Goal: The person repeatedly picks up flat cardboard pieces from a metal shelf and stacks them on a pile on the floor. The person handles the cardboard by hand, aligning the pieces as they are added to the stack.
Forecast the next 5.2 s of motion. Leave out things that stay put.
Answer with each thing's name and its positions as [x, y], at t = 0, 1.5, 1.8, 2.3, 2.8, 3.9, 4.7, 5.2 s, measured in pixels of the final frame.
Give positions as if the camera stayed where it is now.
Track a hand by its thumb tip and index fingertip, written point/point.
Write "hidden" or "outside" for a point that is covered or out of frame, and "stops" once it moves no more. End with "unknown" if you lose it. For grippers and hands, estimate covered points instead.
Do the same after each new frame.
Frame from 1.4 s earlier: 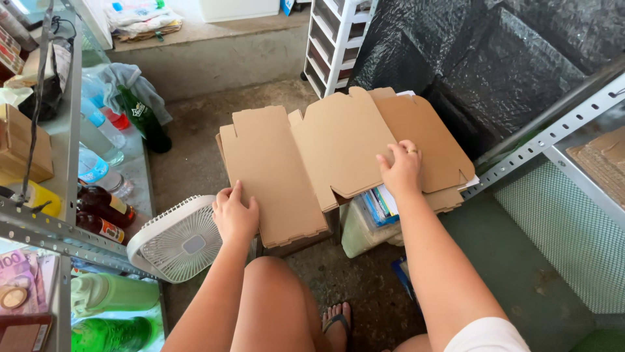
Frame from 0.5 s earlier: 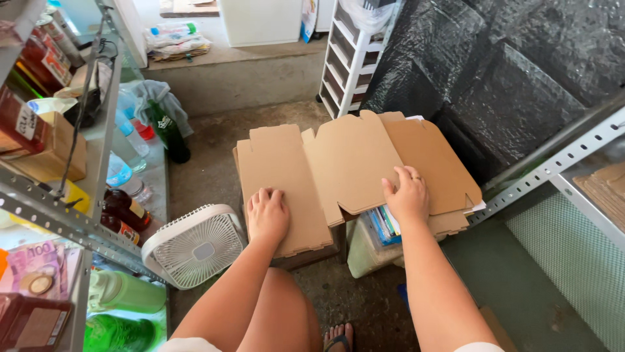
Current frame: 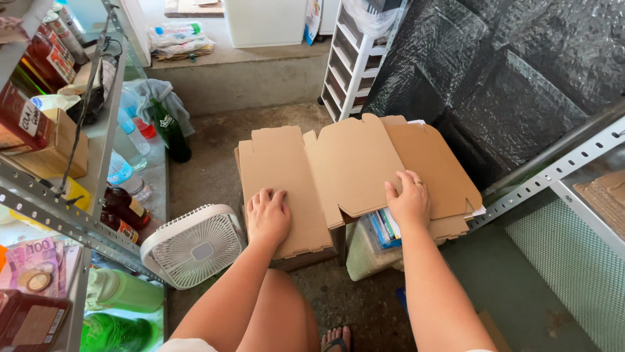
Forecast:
left hand: [283, 206]/[284, 195] [285, 205]/[284, 194] [285, 206]/[284, 194] [285, 205]/[284, 193] [285, 204]/[284, 192] [291, 200]/[291, 191] outside outside
right hand: [387, 185]/[397, 175] [388, 184]/[398, 174] [388, 184]/[398, 173] [388, 184]/[398, 173] [387, 183]/[397, 173] [468, 223]/[467, 213] outside outside

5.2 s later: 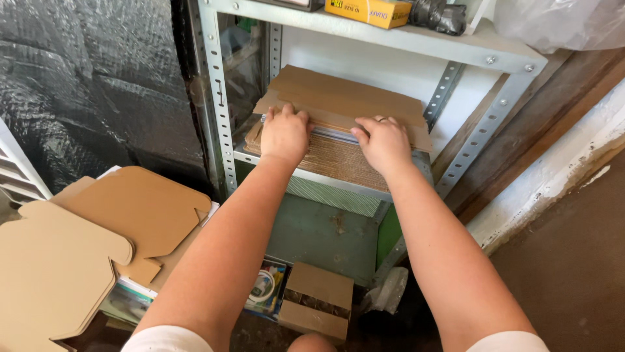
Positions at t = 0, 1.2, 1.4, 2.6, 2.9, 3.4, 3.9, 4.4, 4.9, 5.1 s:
flat brown die-cut cardboard box blank: [347, 101] [347, 112] [346, 114] [355, 118] [326, 137] [151, 215] outside outside [5, 332] [7, 332]
left hand: [312, 127]/[303, 122] [305, 126]/[312, 121] [321, 140]/[328, 134] [333, 131]/[337, 125] [301, 146]/[304, 144] [71, 214]/[74, 205] outside outside outside outside
right hand: [357, 130]/[356, 121] [366, 132]/[343, 142] [352, 124]/[351, 134] [355, 142]/[353, 134] [323, 167]/[321, 157] [202, 238]/[206, 213] [105, 253]/[113, 180] [97, 235]/[64, 218] [124, 249]/[118, 232] [126, 248]/[119, 232]

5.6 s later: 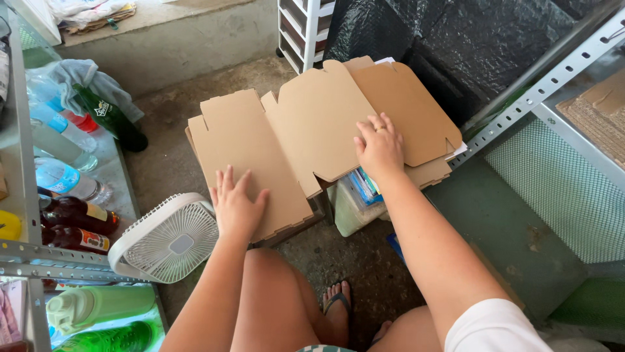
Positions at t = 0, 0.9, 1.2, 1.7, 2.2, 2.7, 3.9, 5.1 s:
left hand: [267, 192]/[250, 173] [272, 194]/[254, 176] [271, 194]/[254, 177] [271, 192]/[251, 179] [504, 154]/[518, 134] outside outside [570, 133]/[569, 130]
right hand: [358, 140]/[359, 126] [357, 141]/[360, 125] [356, 141]/[359, 125] [379, 157]/[378, 137] outside outside outside outside

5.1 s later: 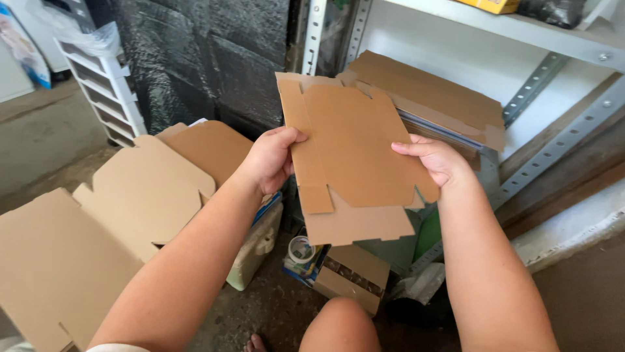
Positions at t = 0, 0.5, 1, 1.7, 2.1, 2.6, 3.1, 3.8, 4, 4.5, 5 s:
flat brown die-cut cardboard box blank: [350, 152] [258, 124] [222, 151] [98, 178] [21, 214] outside [58, 243] [43, 242] [47, 233] [181, 193] [181, 193]
left hand: [305, 136]/[309, 134] [225, 165]/[220, 157] [131, 175]/[141, 159] [141, 168]/[127, 163] [62, 213]/[50, 185] outside [14, 302]/outside [46, 298]/[20, 294] [50, 295]/[33, 288] [47, 296]/[44, 285] [88, 277]/[58, 271]
right hand: [390, 147]/[385, 138] [322, 134]/[326, 119] [261, 117]/[250, 123] [152, 145]/[115, 135] [139, 172]/[102, 151] [186, 174]/[160, 146] [202, 176]/[194, 165] [193, 189]/[196, 168] [193, 188]/[196, 167] [187, 191]/[192, 171] [188, 191]/[191, 172]

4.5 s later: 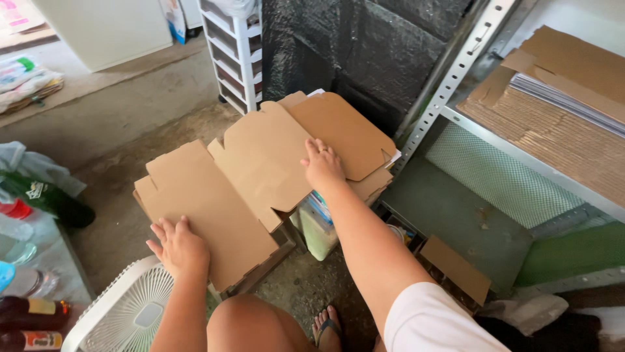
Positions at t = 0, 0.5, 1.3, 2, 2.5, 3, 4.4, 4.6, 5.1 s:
flat brown die-cut cardboard box blank: [576, 73] [576, 73] [576, 73] [576, 73] outside outside outside outside [511, 133]
left hand: [188, 227]/[184, 218] [222, 221]/[199, 210] [279, 170]/[262, 153] [555, 101]/[553, 78] [548, 100]/[539, 98] [563, 100]/[555, 98] [611, 102]/outside [574, 137]/[602, 120] [446, 198]/[460, 174]
right hand: [303, 159]/[309, 140] [305, 160]/[309, 142] [521, 116]/[515, 109] outside outside outside outside outside [492, 172]/[480, 161]

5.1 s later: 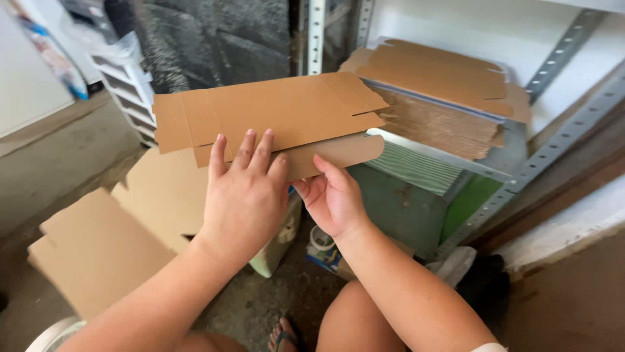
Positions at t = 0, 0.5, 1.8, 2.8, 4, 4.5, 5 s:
flat brown die-cut cardboard box blank: [273, 117] [178, 157] [133, 219] [148, 221] stops
left hand: [281, 183]/[282, 160] [208, 218]/[193, 172] [77, 285]/[46, 274] [119, 286]/[79, 287] [132, 267]/[106, 259] [270, 160]/[265, 150] [394, 89]/[392, 99]
right hand: [317, 153]/[306, 146] [228, 180]/[220, 182] [215, 166]/[198, 153] [212, 185]/[214, 170] [234, 181]/[231, 161] [363, 125]/[360, 118] [442, 104]/[440, 99]

